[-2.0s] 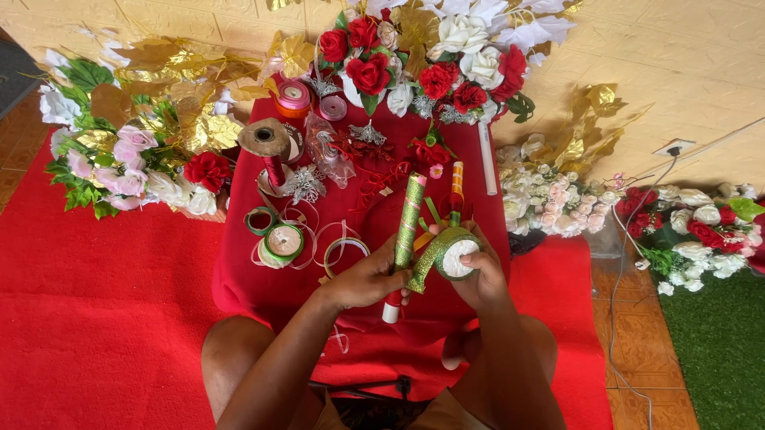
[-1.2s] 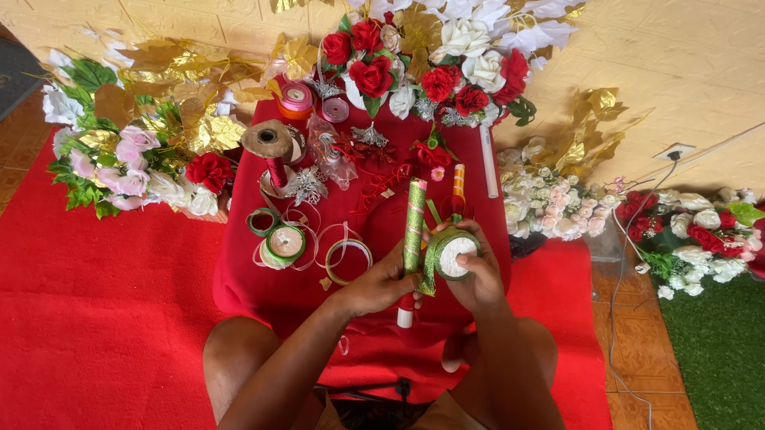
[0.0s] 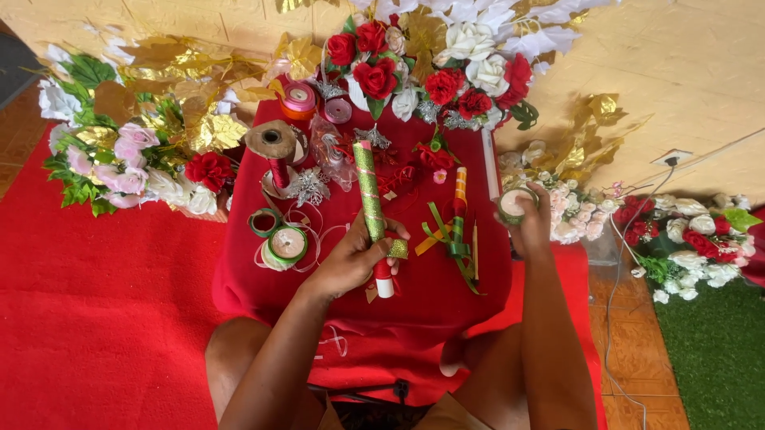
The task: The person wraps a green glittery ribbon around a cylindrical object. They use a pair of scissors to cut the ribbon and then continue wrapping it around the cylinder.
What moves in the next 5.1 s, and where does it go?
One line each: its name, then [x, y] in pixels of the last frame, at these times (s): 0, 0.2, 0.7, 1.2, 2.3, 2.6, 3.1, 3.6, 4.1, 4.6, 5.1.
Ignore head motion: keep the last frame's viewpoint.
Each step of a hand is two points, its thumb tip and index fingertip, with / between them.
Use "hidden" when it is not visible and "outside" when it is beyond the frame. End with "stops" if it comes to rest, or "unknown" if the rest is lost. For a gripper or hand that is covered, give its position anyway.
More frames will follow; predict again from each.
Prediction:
cylinder wrapped in green glitter ribbon: [374, 220] [371, 217] [374, 216] [372, 213] [398, 223] [396, 224] [399, 226] [402, 227] [401, 221] [394, 221] [400, 218]
green glitter ribbon spool: [518, 204] [516, 207] [499, 208] [491, 212] stops
left hand: [390, 242]/[389, 224] [388, 240]/[385, 222] [390, 238]/[389, 220] [387, 236]/[386, 216] [412, 250]/[412, 229] [412, 243]/[412, 225] [413, 235]/[414, 230] [419, 230]/[418, 227] [418, 234]/[415, 225] [419, 235]/[414, 221] [413, 228]/[413, 223]
right hand: [518, 199]/[530, 185] [515, 202]/[526, 188] [488, 204]/[498, 193] [480, 209]/[495, 195] [424, 250]/[422, 255] [421, 253]/[423, 255] [418, 253]/[423, 252] [424, 251]/[426, 249] [426, 245]/[428, 244] [432, 239]/[430, 242] [444, 239]/[441, 242]

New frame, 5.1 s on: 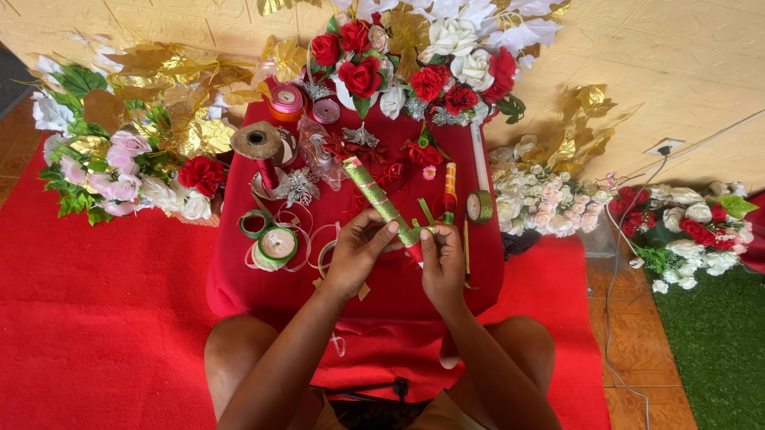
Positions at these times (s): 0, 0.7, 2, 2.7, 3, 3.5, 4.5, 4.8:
cylinder wrapped in green glitter ribbon: [386, 214] [403, 211] [424, 206] [428, 208] stops
left hand: [398, 223]/[399, 219] [426, 249]/[414, 233] [409, 242]/[429, 231] [410, 247]/[429, 229] [408, 251]/[427, 232] [411, 245]/[417, 235] [420, 252]/[410, 237] [416, 253]/[408, 239]

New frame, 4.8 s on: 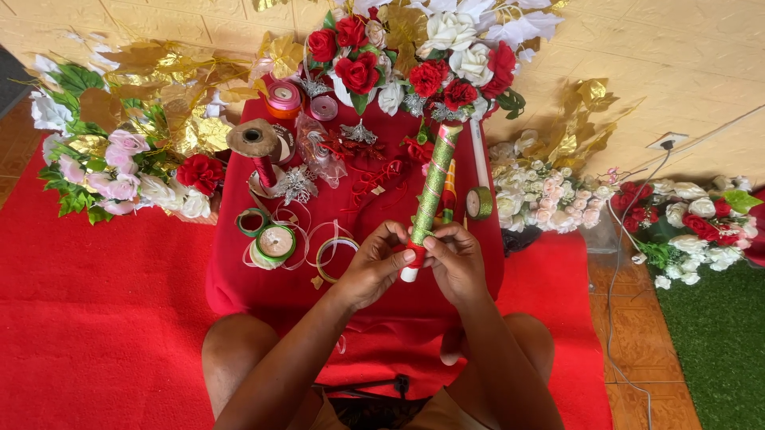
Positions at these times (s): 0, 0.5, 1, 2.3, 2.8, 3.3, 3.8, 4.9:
cylinder wrapped in green glitter ribbon: [429, 203] [425, 213] [399, 230] [366, 214] [368, 213] [284, 196] [248, 197] [259, 191]
left hand: [414, 251]/[406, 237] [419, 262]/[414, 240] [412, 257]/[405, 250] [396, 236]/[394, 221] [398, 238]/[396, 225] [317, 205]/[311, 210] [279, 212]/[273, 200] [300, 204]/[285, 212]
right hand: [429, 239]/[436, 236] [424, 244]/[434, 228] [412, 265]/[425, 248] [398, 253]/[398, 240] [398, 250]/[398, 234] [459, 221]/[465, 210] [369, 275]/[363, 267] [342, 291]/[340, 283]

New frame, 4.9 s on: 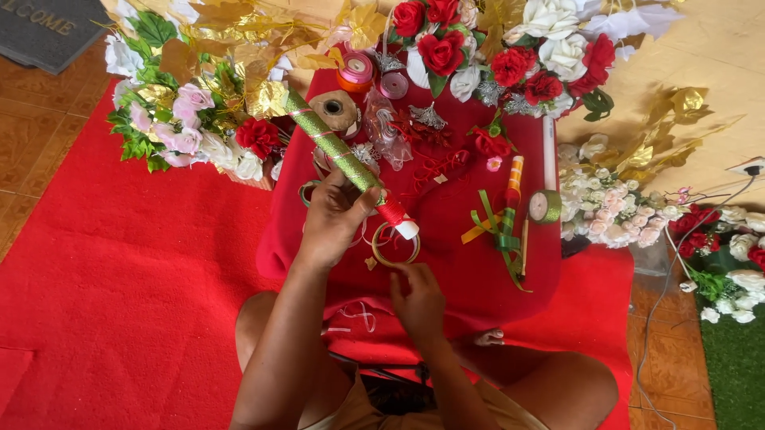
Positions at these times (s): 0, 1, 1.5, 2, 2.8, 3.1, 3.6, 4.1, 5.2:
cylinder wrapped in green glitter ribbon: [350, 165] [397, 187] [442, 225] [469, 242] [475, 241] [475, 237] stops
small tan piece of tape: hidden [439, 270] [490, 265] [481, 246] [486, 243] hidden hidden hidden hidden
left hand: [389, 184]/[372, 190] [415, 219]/[420, 204] [450, 250]/[456, 243] [470, 276]/[493, 249] [468, 277]/[489, 242] [466, 270]/[485, 237] [462, 269]/[482, 235] [464, 270]/[488, 235] [465, 270]/[486, 243]
right hand: [395, 275]/[394, 267] [449, 272]/[448, 270] [494, 270]/[501, 259] [491, 249]/[492, 245] [489, 242]/[488, 245] [491, 231]/[477, 236] [478, 232]/[477, 230] [486, 232]/[480, 230] [488, 233]/[483, 237]

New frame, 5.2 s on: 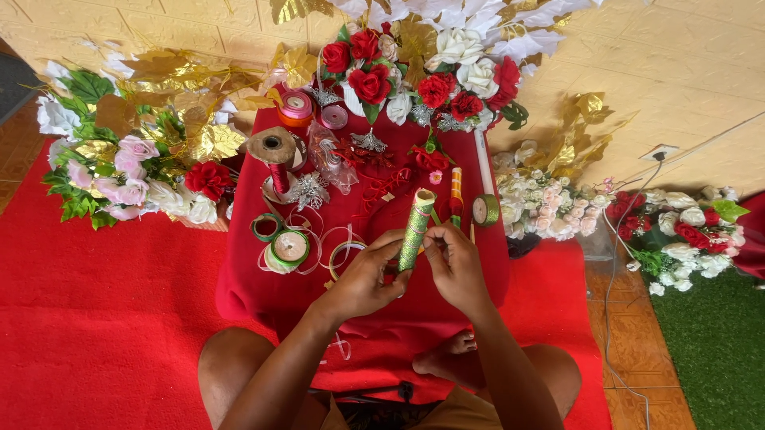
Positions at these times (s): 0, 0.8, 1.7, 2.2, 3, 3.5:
cylinder wrapped in green glitter ribbon: [412, 239] [401, 236] [379, 220] stops
small tan piece of tape: hidden [436, 234] [432, 285] [413, 265] [398, 253] hidden
left hand: [409, 276]/[423, 247] [397, 274]/[414, 241] [397, 252]/[399, 221] [400, 253]/[400, 223] [397, 248]/[397, 221] [397, 246]/[399, 220]
right hand: [428, 239]/[425, 244] [441, 232]/[437, 232] [428, 289]/[434, 288] [413, 270]/[420, 255] [403, 253]/[404, 249] [401, 251]/[403, 247]

